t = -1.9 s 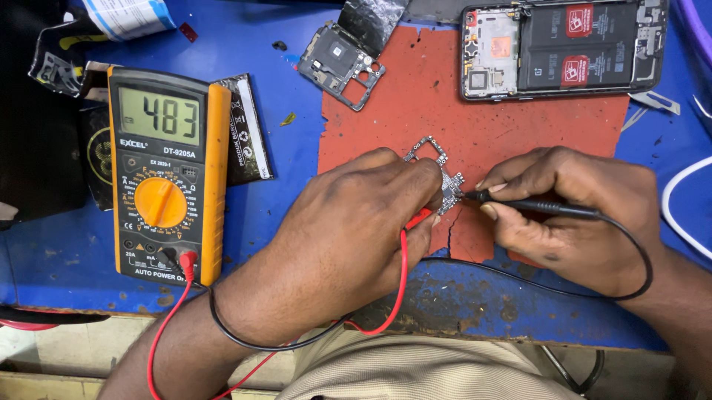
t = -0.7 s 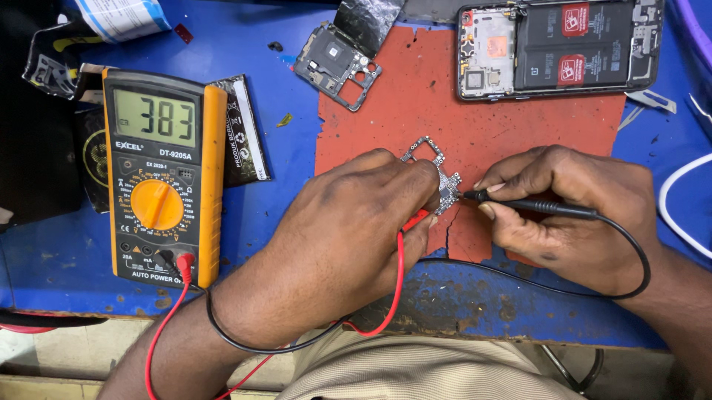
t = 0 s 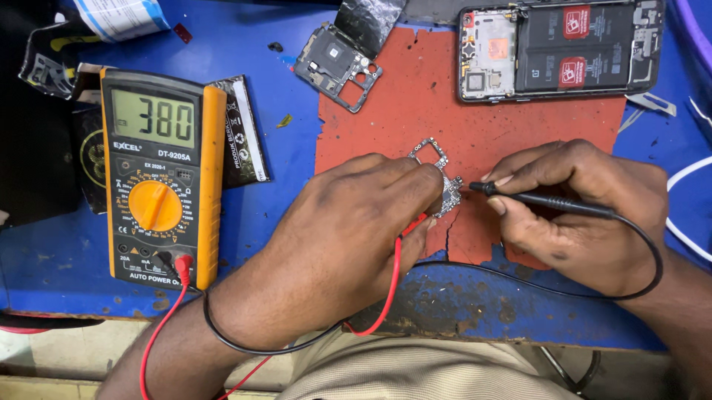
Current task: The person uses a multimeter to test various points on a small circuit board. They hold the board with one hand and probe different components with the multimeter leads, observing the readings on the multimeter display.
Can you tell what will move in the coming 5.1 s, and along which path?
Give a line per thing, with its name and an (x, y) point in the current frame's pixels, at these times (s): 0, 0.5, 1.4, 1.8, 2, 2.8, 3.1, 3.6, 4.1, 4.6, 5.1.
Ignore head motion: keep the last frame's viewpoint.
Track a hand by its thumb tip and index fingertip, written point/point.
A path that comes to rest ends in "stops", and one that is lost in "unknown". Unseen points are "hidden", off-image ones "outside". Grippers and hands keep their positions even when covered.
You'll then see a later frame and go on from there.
left hand: (424, 232)/(432, 201) (417, 232)/(430, 203) (423, 231)/(430, 202) (423, 234)/(432, 200) (426, 234)/(434, 199) (422, 234)/(431, 200) (422, 234)/(432, 201) (438, 241)/(429, 204) stops

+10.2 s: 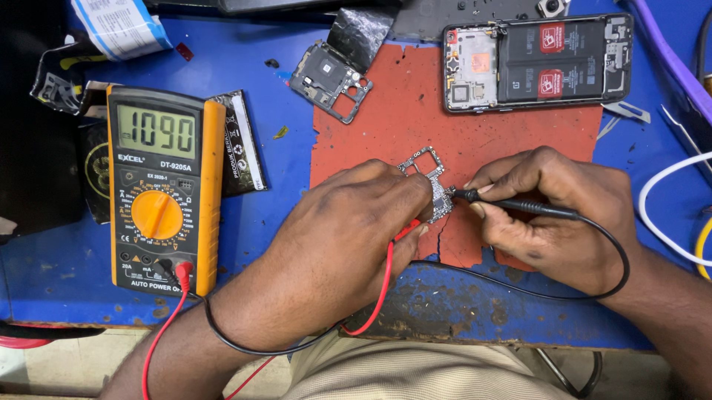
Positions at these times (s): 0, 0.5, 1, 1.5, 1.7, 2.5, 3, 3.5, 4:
black multimeter probe: (513, 204) (513, 203) (515, 204) (516, 205) (516, 205) (525, 194) (544, 141) (470, 128) (539, 111)
red multimeter probe: (407, 229) (407, 229) (411, 228) (413, 228) (413, 228) (412, 229) (376, 128) (334, 83) (321, 269)
small circuit board: (434, 189) (434, 187) (437, 186) (439, 187) (439, 187) (439, 187) (428, 165) stops
left hand: (433, 245)/(417, 211) (429, 247)/(419, 209) (426, 243)/(419, 213) (427, 243)/(423, 215) (426, 242)/(421, 215) (435, 251)/(424, 212) (411, 133)/(400, 115) (354, 124)/(354, 130) (317, 284)/(315, 274)
right hand: (484, 203)/(500, 190) (481, 202)/(498, 187) (485, 202)/(498, 188) (486, 208)/(498, 190) (486, 207)/(498, 189) (490, 196)/(498, 176) (515, 135)/(499, 117) (447, 128)/(439, 119) (505, 101)/(500, 85)

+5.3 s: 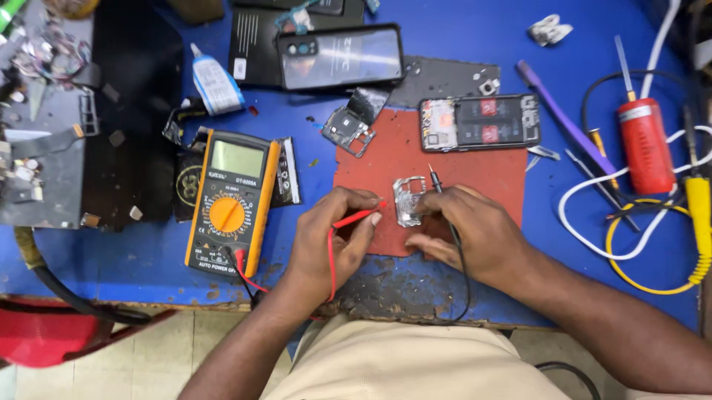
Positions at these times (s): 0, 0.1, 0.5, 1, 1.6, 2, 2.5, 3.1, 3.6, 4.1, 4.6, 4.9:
black multimeter probe: (446, 209) (459, 205) (464, 190) (500, 194) (473, 198) (472, 197) (472, 191) stops
red multimeter probe: (358, 216) (360, 213) (378, 204) (380, 207) (386, 213) stops
left hand: (375, 213)/(370, 202) (376, 213)/(372, 201) (393, 209)/(392, 194) (397, 210)/(394, 194) (400, 214)/(400, 195) (401, 215)/(402, 192) (400, 218)/(404, 191) (397, 223)/(399, 194) (397, 222)/(400, 190) (402, 218)/(403, 190) stops
right hand: (414, 244)/(424, 208) (421, 238)/(431, 207) (423, 238)/(434, 187) (491, 217)/(460, 164) (451, 196)/(457, 178) (442, 197)/(455, 183) (447, 191)/(455, 177) (452, 192)/(452, 175) (452, 191)/(453, 173) stops

